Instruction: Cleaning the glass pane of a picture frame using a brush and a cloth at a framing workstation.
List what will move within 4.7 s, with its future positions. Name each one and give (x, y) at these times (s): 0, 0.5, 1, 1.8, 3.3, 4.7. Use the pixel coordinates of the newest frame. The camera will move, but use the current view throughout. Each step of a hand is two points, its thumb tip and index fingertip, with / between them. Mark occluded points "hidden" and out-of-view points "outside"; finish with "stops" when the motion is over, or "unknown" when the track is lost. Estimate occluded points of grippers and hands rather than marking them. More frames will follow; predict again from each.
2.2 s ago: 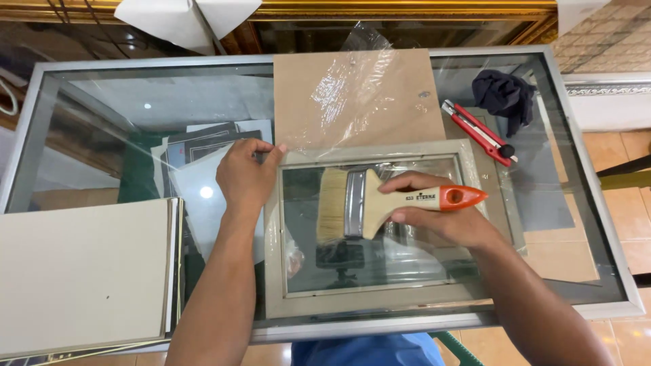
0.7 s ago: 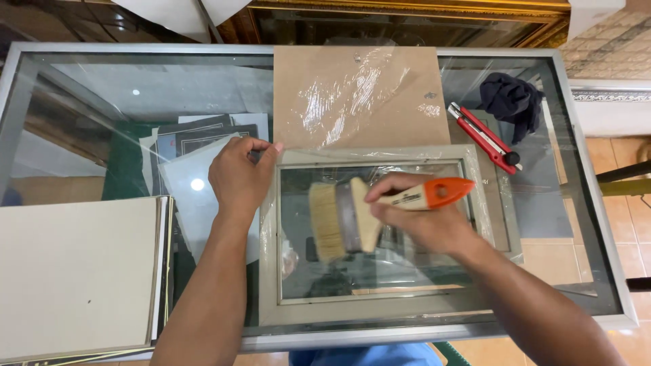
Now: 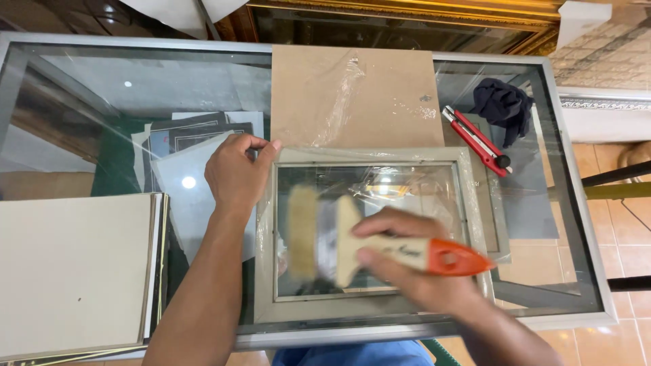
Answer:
wide paintbrush with orange-tipped handle: (371, 247) (538, 261) (403, 228) (304, 294) (385, 225) (480, 240)
left hand: (276, 144)/(265, 152) (277, 143)/(265, 151) (276, 142)/(266, 151) (273, 141)/(263, 147) (265, 141)/(262, 138) (267, 141)/(263, 139)
right hand: (369, 256)/(361, 237) (528, 264)/(509, 247) (407, 244)/(401, 209) (314, 302)/(291, 277) (391, 232)/(385, 205) (467, 247)/(467, 225)

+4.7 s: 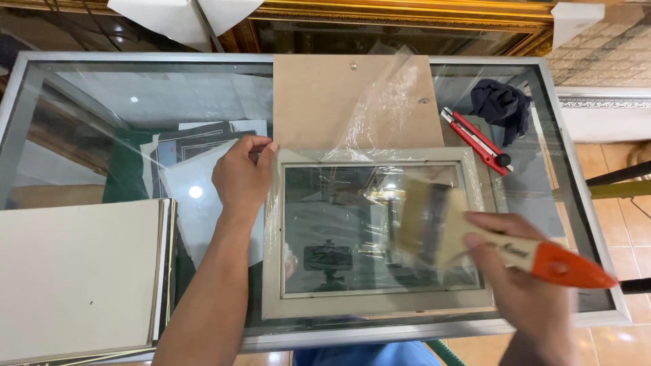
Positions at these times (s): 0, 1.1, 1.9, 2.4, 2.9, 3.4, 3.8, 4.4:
wide paintbrush with orange-tipped handle: (483, 242) (483, 169) (419, 212) (397, 208) (403, 312) (322, 259) (344, 279) (524, 218)
left hand: (272, 148)/(268, 147) (284, 155)/(275, 151) (285, 153)/(275, 153) (286, 152)/(275, 152) (284, 151)/(275, 154) (268, 147)/(265, 138) (281, 149)/(270, 141) (286, 152)/(278, 152)
right hand: (471, 249)/(470, 227) (470, 182)/(469, 158) (442, 235)/(404, 207) (411, 230)/(379, 209) (409, 337)/(373, 313) (324, 270)/(299, 252) (345, 290)/(331, 261) (495, 217)/(497, 200)

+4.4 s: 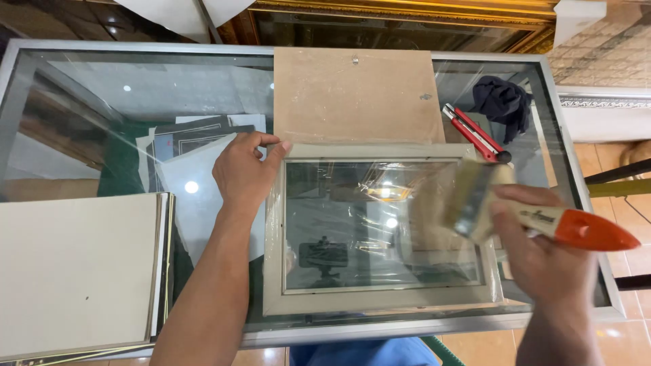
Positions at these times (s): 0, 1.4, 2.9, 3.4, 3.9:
wide paintbrush with orange-tipped handle: (524, 213) (568, 162) (410, 199) (384, 285) (324, 331)
left hand: (285, 147)/(276, 148) (275, 145)/(270, 146) (274, 147)/(268, 151) (271, 143)/(267, 146) (264, 136)/(261, 131)
right hand: (495, 213)/(497, 196) (558, 165)/(556, 145) (406, 222)/(394, 205) (377, 299)/(362, 289) (325, 337)/(309, 316)

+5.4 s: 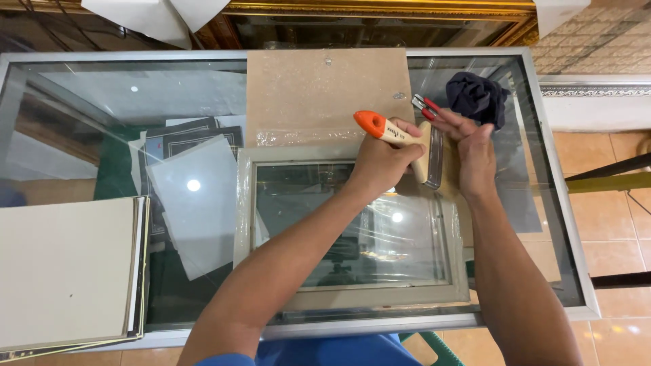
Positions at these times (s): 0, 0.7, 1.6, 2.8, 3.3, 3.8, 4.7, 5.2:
wide paintbrush with orange-tipped handle: (409, 144) (188, 179) (186, 205) (398, 254) (408, 236) (384, 195) (306, 145) (263, 193)
left hand: (422, 151)/(419, 136) (218, 181)/(212, 165) (214, 213)/(223, 191) (391, 273)/(403, 258) (405, 248)/(419, 231) (382, 214)/(388, 199) (310, 167)/(315, 153) (263, 201)/(271, 194)
right hand: (485, 129)/(437, 112) (434, 133)/(415, 139) (452, 125)/(423, 130) (461, 126)/(431, 129) (462, 123)/(439, 137) (468, 126)/(436, 120) (466, 127)/(431, 124) (467, 125)/(436, 121)

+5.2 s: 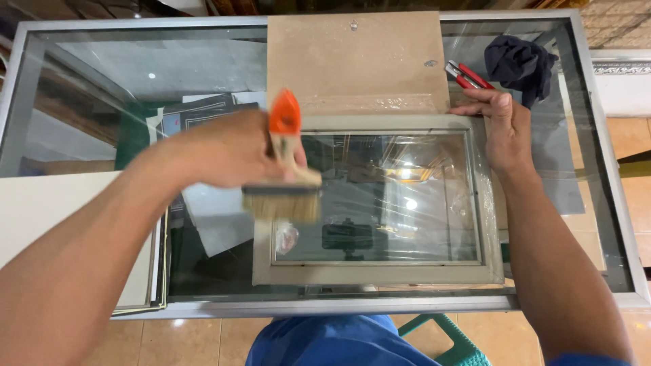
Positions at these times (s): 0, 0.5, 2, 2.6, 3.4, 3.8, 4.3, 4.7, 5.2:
wide paintbrush with orange-tipped handle: (284, 166) (400, 169) (544, 134) stops
dark navy cloth: (520, 65) (520, 65) (520, 65) (520, 65) (494, 62) (525, 52) (325, 201) (336, 188) (471, 165)
beige picture frame with glass pane: (376, 197) (376, 197) (368, 204) stops
left hand: (284, 174)/(292, 167) (397, 191)/(397, 160) (276, 138)/(265, 126) (272, 138)/(261, 126) (264, 136)/(253, 119) (285, 152)/(283, 125) (327, 203)/(324, 163) (353, 208)/(338, 177) (258, 133)/(256, 118)
right hand: (504, 93)/(466, 93) (418, 208)/(420, 157) (437, 143)/(434, 123) (434, 139)/(430, 120) (486, 86)/(504, 53) (539, 57)/(537, 47) (344, 212)/(365, 166) (326, 210)/(332, 157) (464, 162)/(473, 144)

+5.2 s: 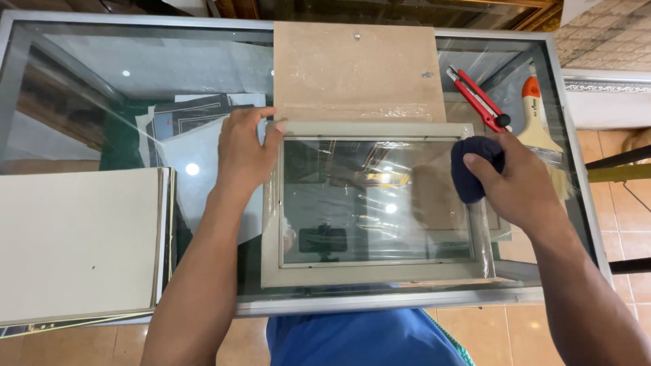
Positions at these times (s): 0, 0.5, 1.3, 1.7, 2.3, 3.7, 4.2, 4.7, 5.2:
dark navy cloth: (475, 167) (297, 153) (290, 163) (460, 169) (412, 192) (296, 156) (302, 203) (405, 155) (442, 241)
left hand: (278, 131)/(276, 116) (288, 130)/(284, 127) (284, 130)/(280, 126) (279, 126)/(277, 123) (277, 127)/(276, 125) (283, 125)/(286, 124) stops
right hand: (470, 164)/(477, 148) (297, 166)/(315, 150) (306, 176)/(306, 150) (416, 178)/(427, 156) (439, 199)/(463, 188) (308, 165)/(303, 146) (311, 212)/(309, 193) (401, 155)/(403, 142) (462, 253)/(430, 229)

